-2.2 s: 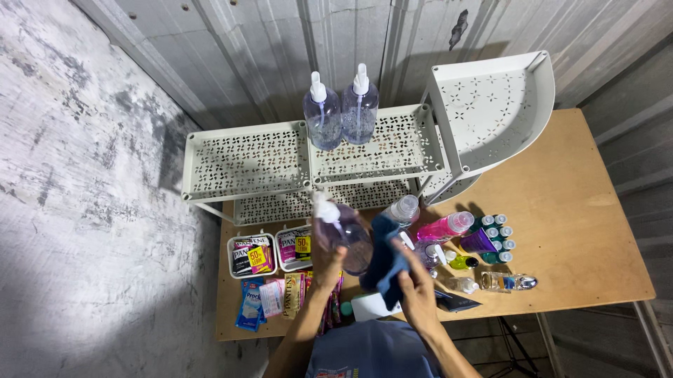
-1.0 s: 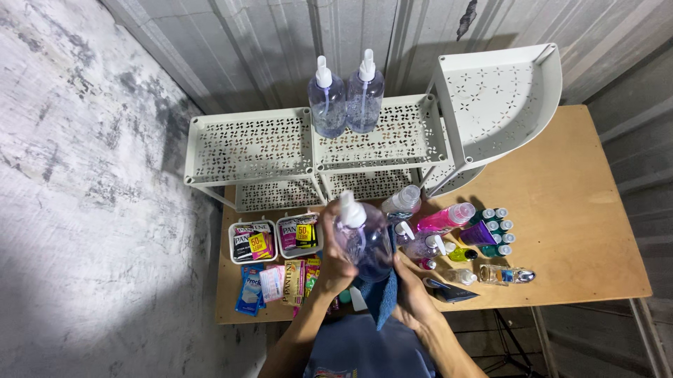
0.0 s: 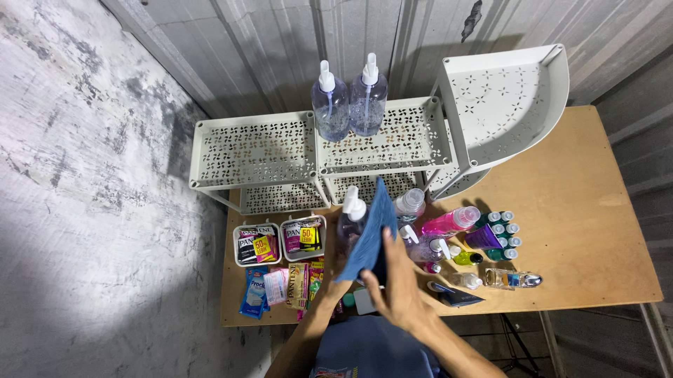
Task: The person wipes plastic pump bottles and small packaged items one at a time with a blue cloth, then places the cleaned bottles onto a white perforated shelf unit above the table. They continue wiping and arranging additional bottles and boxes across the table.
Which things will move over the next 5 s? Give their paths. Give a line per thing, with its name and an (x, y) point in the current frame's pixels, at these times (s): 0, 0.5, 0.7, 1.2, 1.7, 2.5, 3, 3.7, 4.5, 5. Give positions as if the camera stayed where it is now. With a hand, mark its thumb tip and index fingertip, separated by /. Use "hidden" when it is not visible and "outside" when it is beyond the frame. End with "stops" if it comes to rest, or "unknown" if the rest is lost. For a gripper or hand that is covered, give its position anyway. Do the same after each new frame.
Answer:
blue cloth: (370, 239) (386, 271) (388, 271) (386, 235) (380, 283) (406, 249) (398, 279) (405, 279) (402, 269) (387, 261)
clear purple pump bottle: (351, 229) (360, 233) (369, 235) (369, 235) (365, 242) (385, 232) (389, 262) (388, 271) (381, 286) (383, 283)
left hand: (360, 244)/(349, 208) (350, 244)/(331, 204) (384, 263)/(347, 212) (366, 256)/(354, 215) (344, 248)/(339, 206) (390, 267)/(374, 220) (369, 278)/(383, 224) (369, 291)/(392, 245) (359, 284)/(386, 248) (356, 285)/(379, 248)
right hand: (365, 272)/(391, 235) (380, 266)/(383, 236) (380, 268)/(392, 229) (375, 261)/(405, 219) (387, 260)/(381, 242) (394, 259)/(421, 226) (412, 265)/(401, 246) (410, 268)/(411, 237) (411, 288)/(407, 250) (401, 288)/(400, 258)

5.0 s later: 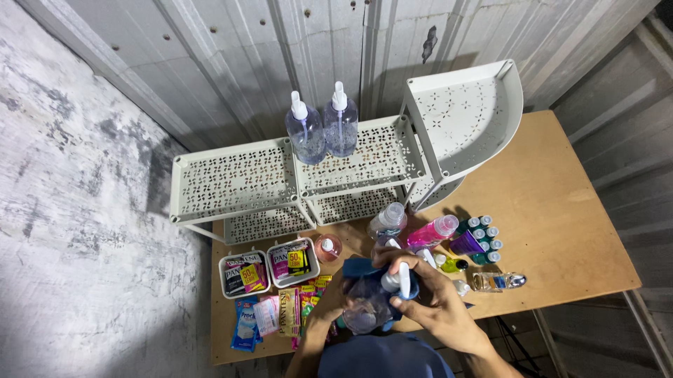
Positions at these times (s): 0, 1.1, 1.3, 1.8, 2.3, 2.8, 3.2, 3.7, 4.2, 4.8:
blue cloth: (376, 277) (348, 267) (356, 300) (362, 307) (361, 301) (365, 299) (360, 308) (364, 308) (387, 298) (387, 298)
clear purple pump bottle: (374, 300) (403, 280) (409, 233) (382, 132) (376, 128) (376, 121) stops
left hand: (348, 305)/(368, 264) (340, 284)/(348, 272) (339, 309)/(328, 312) (354, 319)/(346, 322) (357, 312)/(352, 315) (358, 313)/(357, 317) (354, 329)/(356, 321) (354, 291)/(349, 275) (362, 265)/(360, 252) (341, 260)/(321, 232)
right hand: (391, 303)/(387, 273) (424, 278)/(418, 262) (439, 218)/(434, 210) (384, 102)/(381, 94) (372, 122)/(393, 89) (371, 141)/(397, 103) (381, 240)/(372, 205) (365, 327)/(362, 304) (398, 313)/(396, 287) (390, 292)/(387, 273)

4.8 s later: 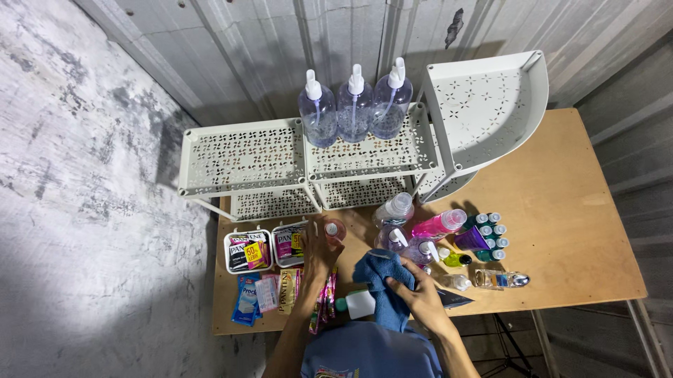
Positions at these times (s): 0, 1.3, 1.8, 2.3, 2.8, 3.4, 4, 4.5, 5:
blue cloth: (386, 286) (361, 256) (366, 250) (361, 268) (362, 272) (364, 234) (359, 270) (358, 265) (372, 260)
clear pink pump bottle: (331, 232) (324, 238) (332, 249) (331, 252) (328, 250) (340, 249) (328, 240) (315, 148) (323, 137)
left hand: (343, 245)/(326, 216) (333, 260)/(333, 215) (341, 273)/(321, 217) (341, 271)/(311, 221) (343, 268)/(313, 218) (352, 268)/(331, 221) (349, 262)/(319, 212) (340, 171)/(297, 123) (338, 153)/(305, 113)
right hand: (390, 280)/(388, 261) (366, 279)/(356, 254) (358, 272)/(358, 250) (362, 266)/(352, 264) (364, 253)/(351, 251) (358, 272)/(373, 238) (363, 249)/(348, 256) (387, 250)/(367, 249) (403, 244)/(373, 242)

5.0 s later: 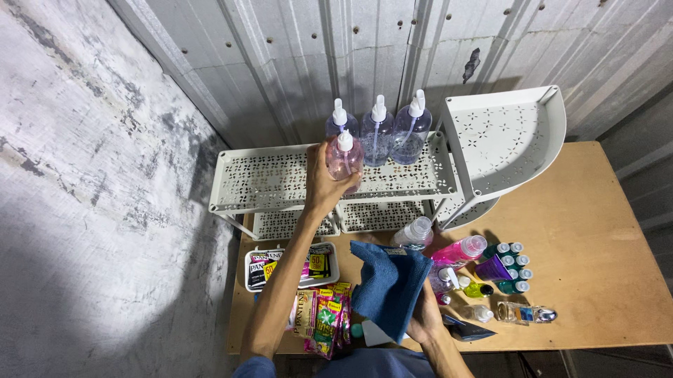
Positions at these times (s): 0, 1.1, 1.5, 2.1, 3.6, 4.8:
blue cloth: (389, 286) (411, 316) (434, 339) (471, 332) (394, 274) (386, 310)
clear purple pump bottle: (411, 265) (411, 265) (411, 265) (409, 267) (367, 251) (364, 260)
left hand: (359, 177)/(329, 139) (388, 242)/(385, 226) (406, 252)/(405, 236) (417, 284)/(411, 249) (370, 273)/(363, 229) (347, 277)/(351, 227)
right hand: (422, 270)/(391, 267) (476, 319)/(423, 293) (507, 351)/(458, 313) (526, 345)/(496, 310) (391, 293)/(399, 277) (386, 299)/(385, 264)

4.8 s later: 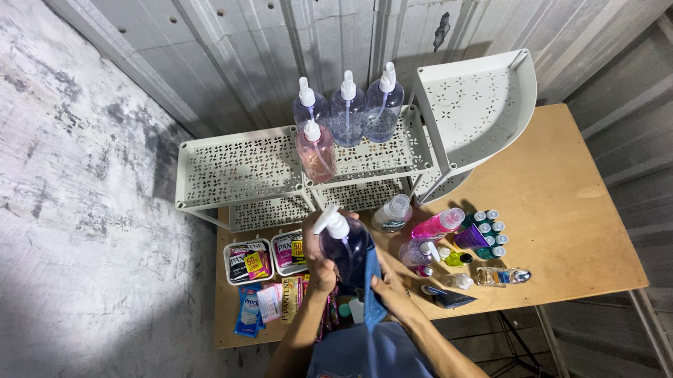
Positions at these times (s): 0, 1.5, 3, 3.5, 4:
blue cloth: (372, 289) (374, 289) (388, 259) (384, 250) (385, 170)
clear purple pump bottle: (345, 247) (353, 249) (344, 234) (362, 227) (370, 137)
left hand: (330, 263)/(331, 212) (353, 265)/(330, 215) (351, 255)/(323, 208) (387, 254)/(352, 198) (351, 247)/(330, 223)
right hand: (371, 278)/(368, 243) (383, 260)/(360, 257) (376, 259)/(381, 240) (364, 250)/(377, 207) (364, 159)/(387, 112)

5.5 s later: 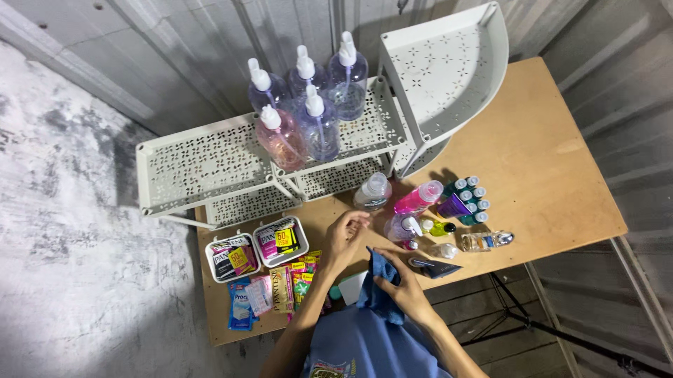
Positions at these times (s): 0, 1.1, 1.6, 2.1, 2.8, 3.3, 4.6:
blue cloth: (379, 286) (418, 254) (389, 227) (428, 230) (369, 236) (357, 216) (364, 228)
clear purple pump bottle: (402, 228) (376, 227) (362, 232) (351, 230) (340, 228) (341, 227) (342, 241)
left hand: (366, 227)/(365, 214) (379, 245)/(362, 202) (363, 243)/(352, 198) (354, 238)/(340, 196) (335, 240)/(330, 193) (334, 236)/(329, 195) (335, 248)/(334, 204)
right hand: (374, 280)/(376, 251) (436, 250)/(437, 234) (388, 239)/(389, 208) (426, 241)/(421, 213) (370, 247)/(368, 212) (370, 250)/(367, 212) (356, 256)/(369, 218)

